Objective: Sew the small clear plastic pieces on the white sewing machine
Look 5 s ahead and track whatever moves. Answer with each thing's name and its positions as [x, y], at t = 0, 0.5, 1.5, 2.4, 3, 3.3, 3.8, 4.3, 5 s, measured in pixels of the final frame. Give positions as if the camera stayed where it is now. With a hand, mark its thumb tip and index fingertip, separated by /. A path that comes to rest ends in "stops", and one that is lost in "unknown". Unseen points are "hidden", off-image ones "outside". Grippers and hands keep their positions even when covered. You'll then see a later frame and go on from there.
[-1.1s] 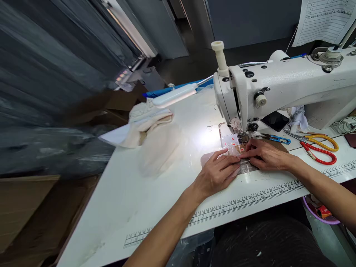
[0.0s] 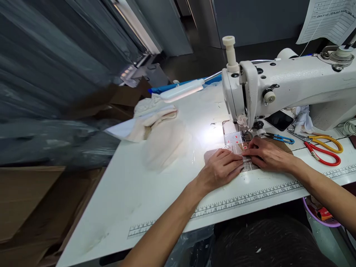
left hand: [242, 165]/[244, 164] [241, 162]/[242, 163] [241, 165]/[244, 165] [241, 166]/[240, 152] [242, 166]/[241, 151] [244, 167]/[241, 151] [240, 148]/[241, 140] stops
right hand: [250, 156]/[241, 156] [252, 167]/[241, 171] [253, 157]/[240, 154] [253, 162]/[242, 164] [253, 163]/[243, 165] [254, 163]/[243, 164] [251, 154]/[240, 152] stops

